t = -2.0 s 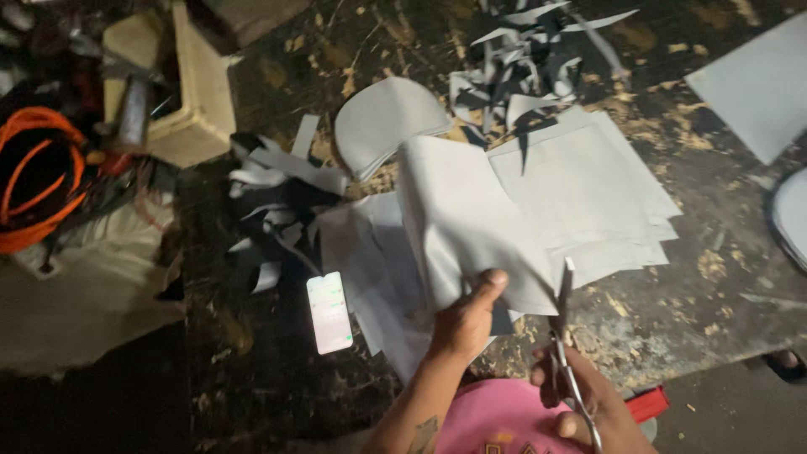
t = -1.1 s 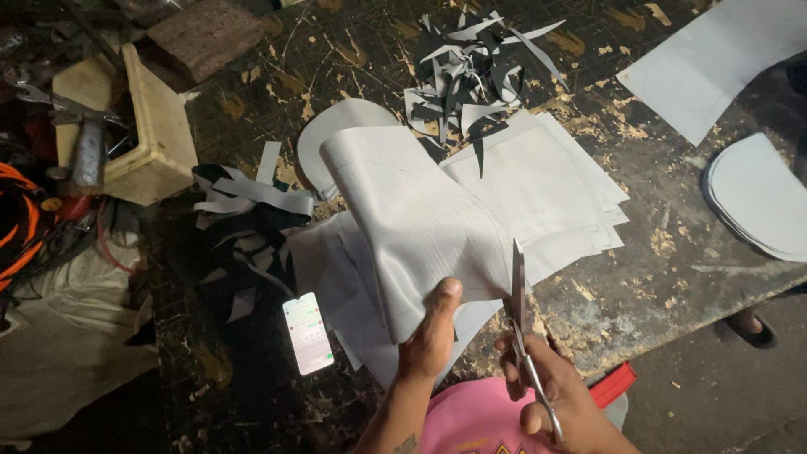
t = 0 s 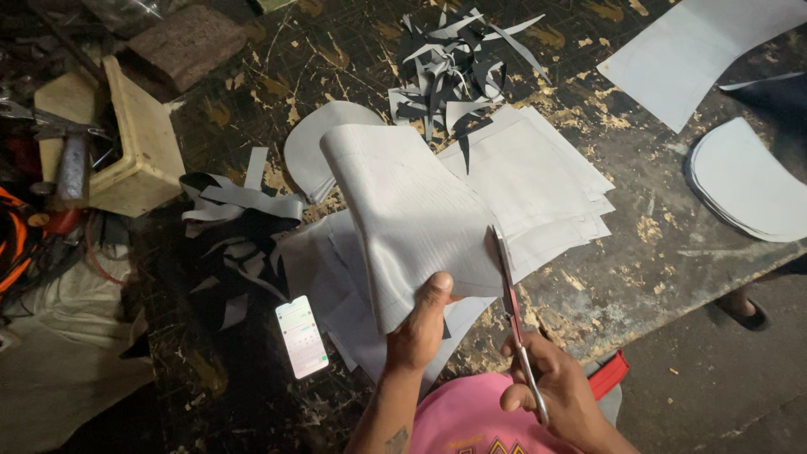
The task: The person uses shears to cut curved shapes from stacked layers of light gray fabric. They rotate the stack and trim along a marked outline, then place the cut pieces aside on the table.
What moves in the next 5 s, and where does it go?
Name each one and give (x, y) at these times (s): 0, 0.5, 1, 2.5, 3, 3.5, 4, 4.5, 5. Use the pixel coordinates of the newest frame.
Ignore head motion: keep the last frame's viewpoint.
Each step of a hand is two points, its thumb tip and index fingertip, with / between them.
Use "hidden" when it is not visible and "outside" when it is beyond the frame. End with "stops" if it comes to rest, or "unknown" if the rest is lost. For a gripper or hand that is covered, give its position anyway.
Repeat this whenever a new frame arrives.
metal shears: (514, 318) (531, 322) (529, 321) (537, 323) (540, 325) (554, 336) (550, 334) (540, 329) (539, 330)
light gray fabric piece with curved outline: (409, 222) (447, 234) (446, 237) (471, 258) (458, 271) (463, 263) (457, 254) (440, 233) (432, 218)
left hand: (441, 280)/(438, 249) (465, 318)/(458, 298) (463, 317)/(442, 271) (437, 336)/(432, 291) (411, 319)/(402, 279) (413, 306)/(413, 291) (404, 295)/(397, 254) (377, 268)/(378, 222) (365, 243)/(363, 196)
right hand: (497, 400)/(505, 355) (529, 411)/(506, 336) (505, 405)/(515, 348) (523, 408)/(518, 346) (520, 413)/(523, 355) (556, 432)/(528, 348) (546, 424)/(526, 346) (527, 415)/(523, 352) (517, 412)/(523, 355)

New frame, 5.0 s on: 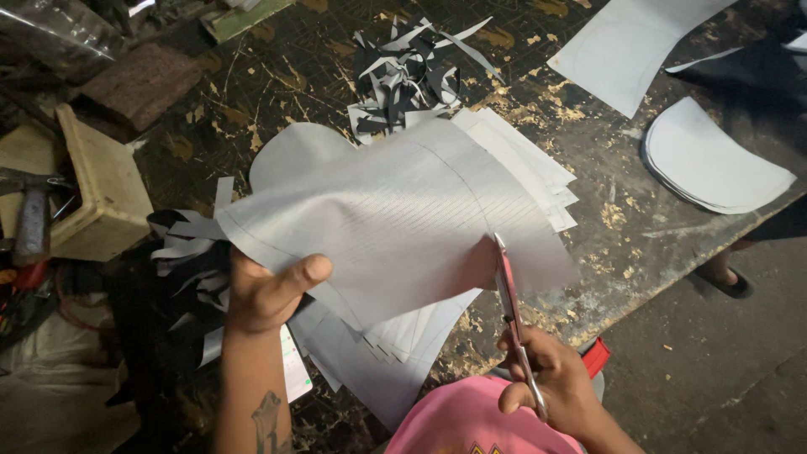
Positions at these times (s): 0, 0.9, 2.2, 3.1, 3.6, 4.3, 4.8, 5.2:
metal shears: (513, 322) (522, 320) (520, 317) (517, 331) (524, 337) (515, 339) stops
light gray fabric piece with curved outline: (385, 227) (407, 231) (408, 239) (409, 245) (430, 253) (419, 251) (432, 269) (436, 272)
left hand: (320, 259)/(316, 214) (354, 268)/(348, 220) (359, 292)/(364, 237) (360, 278)/(367, 229) (378, 278)/(385, 214) (364, 278)/(375, 214) (378, 295)/(396, 225) (379, 297)/(402, 229)
right hand: (500, 405)/(503, 348) (511, 408)/(506, 339) (516, 405)/(506, 341) (518, 421)/(511, 353) (516, 437)/(509, 352) (497, 418)/(505, 362) (534, 441)/(508, 359) (523, 435)/(511, 360)

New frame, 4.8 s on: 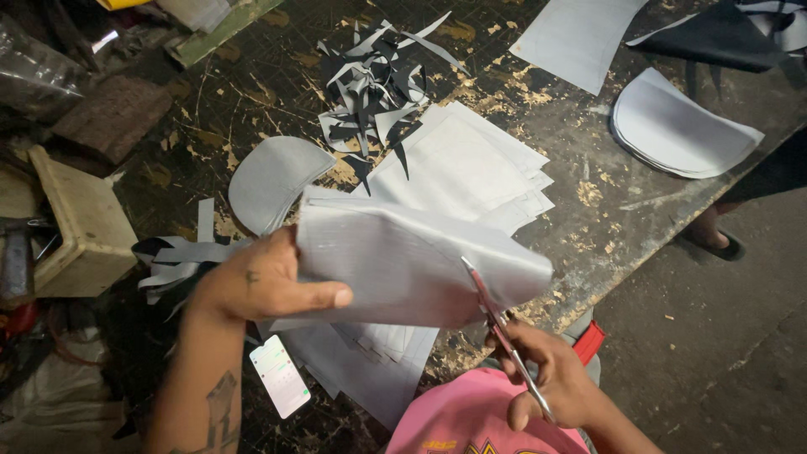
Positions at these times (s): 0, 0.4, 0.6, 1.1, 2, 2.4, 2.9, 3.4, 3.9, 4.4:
metal shears: (499, 333) (498, 330) (497, 330) (495, 337) (504, 347) (498, 348) (497, 351) (505, 358) (504, 359) (498, 356)
light gray fabric piece with curved outline: (397, 265) (401, 267) (399, 267) (390, 274) (436, 280) (424, 279) (421, 283) (444, 306) (449, 313) (443, 323)
left hand: (344, 296)/(358, 227) (345, 299)/(365, 229) (342, 299)/(370, 235) (335, 303)/(358, 246) (396, 292)/(415, 239) (385, 297)/(392, 262) (380, 295)/(377, 253) (410, 309)/(414, 273) (415, 320)/(430, 285) (414, 325)/(427, 296)
right hand: (519, 422)/(493, 346) (509, 418)/(495, 347) (509, 420)/(497, 349) (504, 413)/(497, 348) (525, 432)/(499, 363) (515, 430)/(501, 367) (506, 430)/(505, 372) (511, 448)/(498, 369) (519, 444)/(500, 379) (514, 437)/(500, 378)

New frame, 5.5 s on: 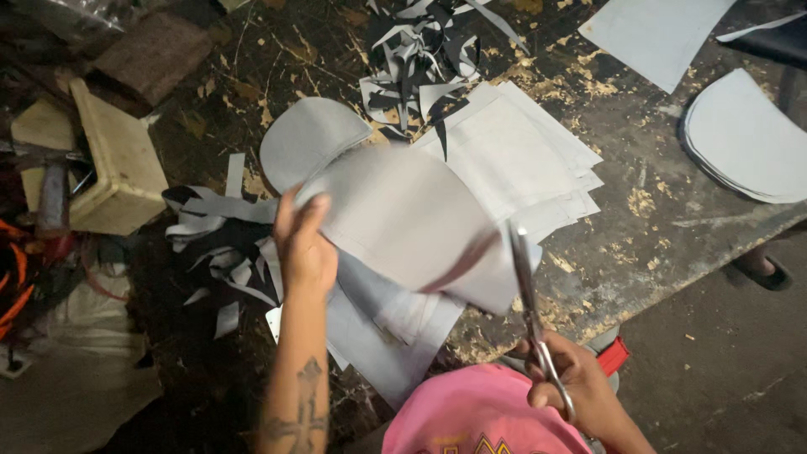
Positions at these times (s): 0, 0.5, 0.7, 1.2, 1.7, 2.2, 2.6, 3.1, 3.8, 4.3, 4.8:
metal shears: (533, 325) (539, 332) (526, 327) (535, 335) (542, 341) (543, 339) (544, 335) (546, 331) (577, 345) (574, 339) (574, 334)
light gray fabric piece with curved outline: (401, 217) (413, 265) (419, 261) (426, 235) (437, 241) (444, 243) (443, 243) (448, 243) (477, 243) (475, 258) (477, 269)
left hand: (326, 203)/(319, 182) (422, 309)/(430, 309) (433, 299)/(434, 289) (481, 275)/(487, 279) (492, 278)/(495, 279) (495, 279)/(498, 279) (498, 277)/(502, 283) (499, 283)/(498, 280) (435, 294)/(446, 265) (439, 296)/(447, 269) (449, 309)/(453, 275)
right hand: (530, 401)/(519, 351) (533, 391)/(540, 357) (526, 387)/(532, 352) (538, 418)/(527, 344) (536, 413)/(532, 342) (534, 413)/(535, 349) (533, 406)/(535, 354) (521, 401)/(534, 357) (568, 437)/(558, 353) (561, 426)/(557, 352) (551, 413)/(560, 357)

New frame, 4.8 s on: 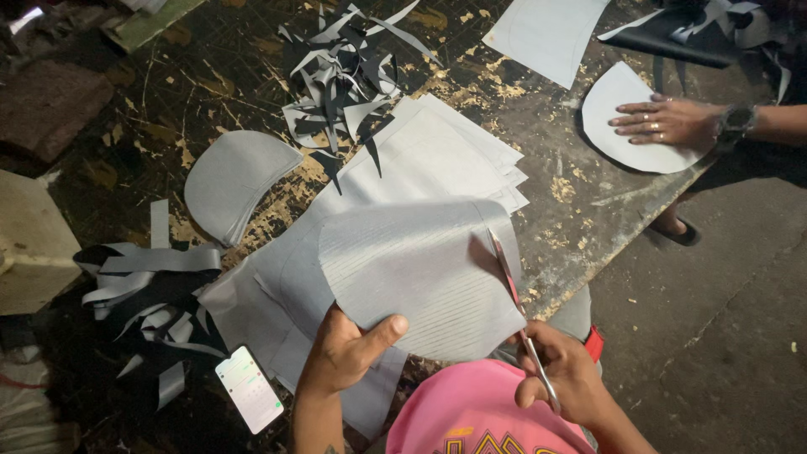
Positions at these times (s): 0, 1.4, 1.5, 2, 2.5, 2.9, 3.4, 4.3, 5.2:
light gray fabric piece with curved outline: (421, 277) (432, 289) (432, 276) (436, 269) (435, 269) (445, 295) (446, 305) (449, 316) (460, 340)
left hand: (401, 321)/(401, 287) (381, 324)/(386, 286) (378, 317)/(387, 285) (392, 321)/(388, 277) (400, 335)/(395, 285) (411, 358)/(415, 318) (426, 371)/(434, 332) (438, 381)/(444, 346) (451, 401)/(458, 371)
right hand: (513, 398)/(511, 345) (531, 422)/(510, 341) (537, 422)/(512, 344) (527, 415)/(512, 347) (506, 406)/(511, 349) (512, 400)/(513, 342) (515, 402)/(516, 346) (500, 391)/(514, 349) (499, 379)/(509, 343)

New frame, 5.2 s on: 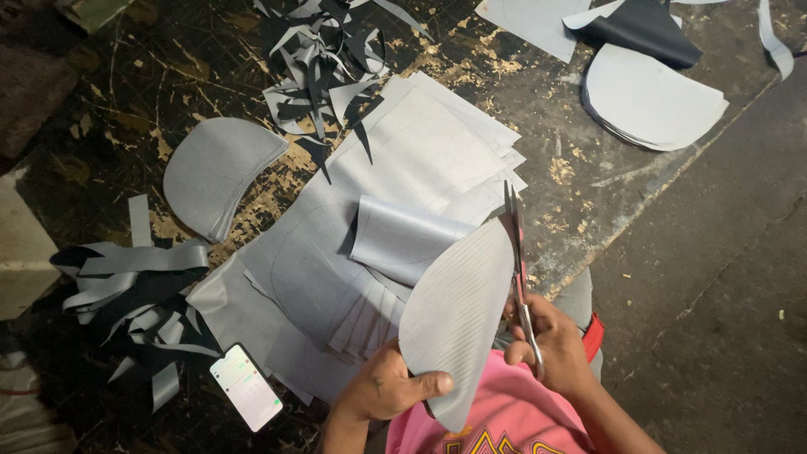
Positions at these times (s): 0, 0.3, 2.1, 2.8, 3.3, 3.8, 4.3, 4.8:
metal shears: (521, 285) (515, 283) hidden hidden (544, 323) (545, 319) (543, 306) (531, 308)
light gray fabric piece with curved outline: (456, 315) (453, 316) (234, 203) (229, 174) (216, 167) stops
folded gray fabric piece: (401, 237) (401, 237) (401, 237) (401, 237) (401, 237) (401, 237) (401, 237) (440, 239)
thin curved black fabric strip: hidden hidden (431, 230) (431, 230) (431, 230) (446, 211) hidden hidden
left hand: (449, 380)/(455, 347) (450, 377)/(460, 348) (199, 168)/(195, 161) (170, 155)/(158, 141) (384, 224)/(380, 203) (434, 214)/(438, 210) (353, 147)/(321, 99) (389, 240)/(358, 213)

